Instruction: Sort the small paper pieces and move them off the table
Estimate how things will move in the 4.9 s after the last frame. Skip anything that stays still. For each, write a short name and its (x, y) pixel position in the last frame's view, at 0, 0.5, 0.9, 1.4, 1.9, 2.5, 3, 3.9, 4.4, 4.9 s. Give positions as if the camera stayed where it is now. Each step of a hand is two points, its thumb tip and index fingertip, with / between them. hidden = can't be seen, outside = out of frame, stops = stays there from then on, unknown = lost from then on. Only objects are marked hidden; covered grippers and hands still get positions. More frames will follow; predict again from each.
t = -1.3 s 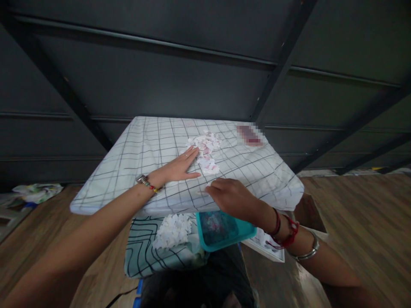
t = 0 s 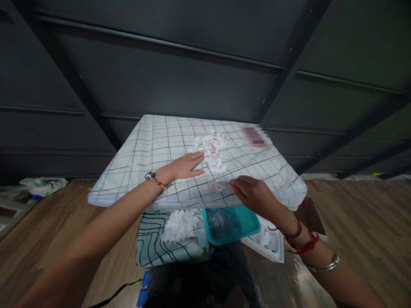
small clear plastic scraper: (222, 186) (222, 194) (221, 197) (210, 186) (216, 182) (207, 187) (225, 185) (226, 185) (226, 187) (230, 183)
left hand: (204, 173)/(206, 158) (204, 193)/(206, 173) (209, 189)/(207, 166) (194, 172)/(192, 157) (191, 171)/(189, 156) unknown
right hand: (231, 190)/(227, 189) (235, 196)/(230, 196) (235, 198)/(229, 199) (222, 187)/(221, 191) (228, 184)/(227, 188) (218, 189)/(216, 190) (237, 190)/(232, 190) (237, 186)/(235, 190) (239, 188)/(235, 190) (242, 185)/(238, 188)

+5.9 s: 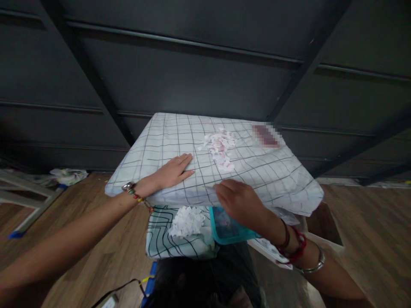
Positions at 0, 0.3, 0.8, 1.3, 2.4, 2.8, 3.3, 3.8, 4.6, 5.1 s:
small clear plastic scraper: (209, 191) (238, 164) (233, 169) (234, 169) (236, 168) (240, 171) (246, 191) (244, 192) (228, 166) (226, 169)
left hand: (194, 173)/(194, 157) (211, 173)/(209, 156) unknown
right hand: (222, 191)/(219, 195) (246, 165)/(243, 167) (243, 170)/(242, 174) (242, 170)/(240, 174) (249, 170)/(246, 174) (251, 171)/(247, 176) (256, 192)/(252, 195) (257, 194)/(253, 197) (237, 168)/(234, 170) (236, 170)/(235, 174)

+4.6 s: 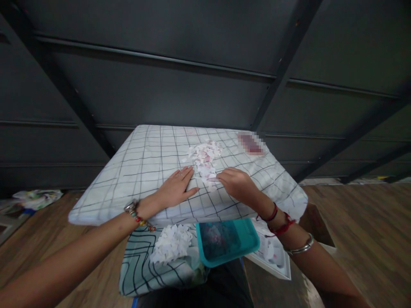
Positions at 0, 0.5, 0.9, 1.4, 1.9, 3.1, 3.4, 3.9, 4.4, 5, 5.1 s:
small clear plastic scraper: (213, 179) (211, 182) (215, 184) (214, 187) (213, 184) (212, 191) (215, 190) (212, 190) (208, 193) (213, 189) (215, 188)
right hand: (221, 180)/(219, 182) (220, 182)/(220, 186) (226, 184)/(226, 188) (221, 186)/(223, 190) (222, 186)/(222, 190) (223, 190)/(222, 195) (225, 191)/(224, 195) (222, 191)/(221, 196) (216, 196)/(215, 199) (223, 190)/(222, 193) (224, 189)/(222, 192)

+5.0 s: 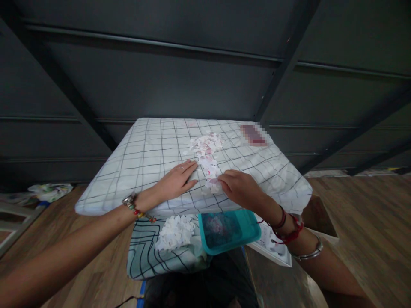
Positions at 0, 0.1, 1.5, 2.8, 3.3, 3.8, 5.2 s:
small clear plastic scraper: (214, 181) (216, 180) (214, 181) (213, 187) (214, 177) (209, 185) (182, 194)
small clump of white paper scraps: hidden hidden (207, 185) (207, 185) (207, 185) (207, 189) (181, 206)
left hand: (198, 181)/(199, 165) (198, 182)/(200, 167) (196, 181)/(199, 166) (196, 181)/(198, 166) (196, 181)/(197, 166) (196, 181)/(197, 166) (176, 171)/(176, 158)
right hand: (224, 182)/(223, 185) (225, 181)/(223, 184) (222, 186)/(221, 188) (222, 188)/(220, 191) (223, 179)/(222, 182) (219, 191)/(215, 190) (189, 193)/(189, 199)

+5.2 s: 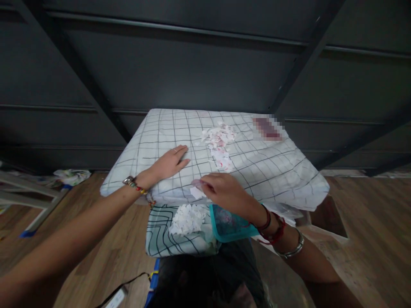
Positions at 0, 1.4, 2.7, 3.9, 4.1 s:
small clear plastic scraper: (197, 183) (229, 167) (232, 168) stops
left hand: (190, 161)/(189, 149) (205, 165)/(203, 149) (216, 181)/(213, 151) stops
right hand: (204, 182)/(204, 188) (238, 169)/(236, 171) (240, 166)/(236, 169) (244, 171)/(243, 177) (244, 170)/(243, 175)

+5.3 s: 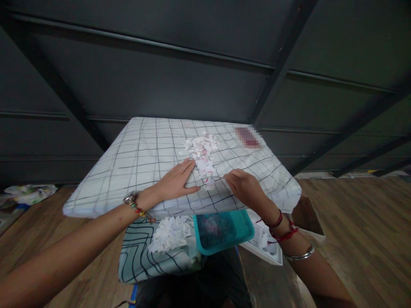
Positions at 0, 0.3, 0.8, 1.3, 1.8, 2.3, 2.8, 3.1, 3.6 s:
small clear plastic scraper: (219, 179) (216, 181) (218, 178) (219, 175) (223, 170) (217, 178) (210, 179) (207, 180) (214, 177)
right hand: (228, 181)/(226, 184) (226, 185)/(224, 187) (228, 180)/(228, 185) (229, 178)/(228, 183) (231, 172)/(230, 176) (225, 180)/(223, 183) (219, 181)/(218, 185) (217, 183)/(216, 187) (224, 177)/(223, 181)

